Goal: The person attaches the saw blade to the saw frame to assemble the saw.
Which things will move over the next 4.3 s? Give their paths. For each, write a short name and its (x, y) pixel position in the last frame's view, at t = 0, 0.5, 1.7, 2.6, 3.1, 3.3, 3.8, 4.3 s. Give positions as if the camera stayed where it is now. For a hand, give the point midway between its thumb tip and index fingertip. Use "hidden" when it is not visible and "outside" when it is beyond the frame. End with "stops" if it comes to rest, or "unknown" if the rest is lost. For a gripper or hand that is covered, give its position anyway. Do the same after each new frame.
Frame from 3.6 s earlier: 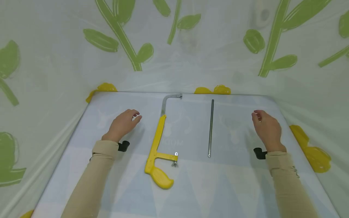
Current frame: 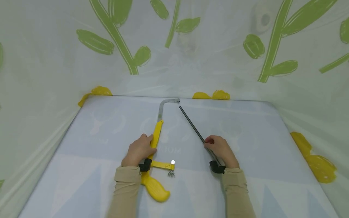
thin metal saw blade: (201, 137) (197, 125) (180, 130) stops
right hand: (204, 144) (198, 136) (179, 136) stops

